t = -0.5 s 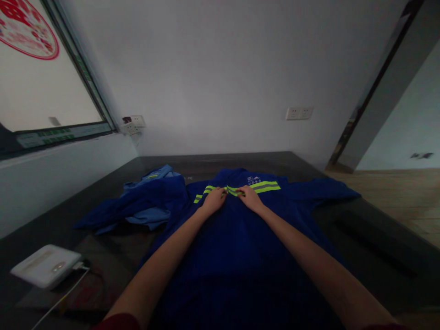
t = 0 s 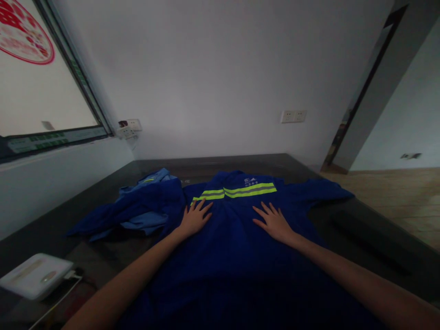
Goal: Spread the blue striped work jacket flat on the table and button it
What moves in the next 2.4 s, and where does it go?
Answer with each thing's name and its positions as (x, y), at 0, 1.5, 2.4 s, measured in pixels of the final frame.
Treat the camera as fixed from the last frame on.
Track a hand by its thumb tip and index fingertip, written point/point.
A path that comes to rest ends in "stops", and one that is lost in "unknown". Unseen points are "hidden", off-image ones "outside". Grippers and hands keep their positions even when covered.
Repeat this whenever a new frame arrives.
dark blue work jacket with reflective stripes: (235, 238) (231, 222) (230, 226)
left hand: (211, 215)/(213, 205) (215, 185)/(219, 182) (224, 199)/(224, 197)
right hand: (254, 221)/(254, 208) (226, 196)/(225, 193) (231, 196)/(230, 193)

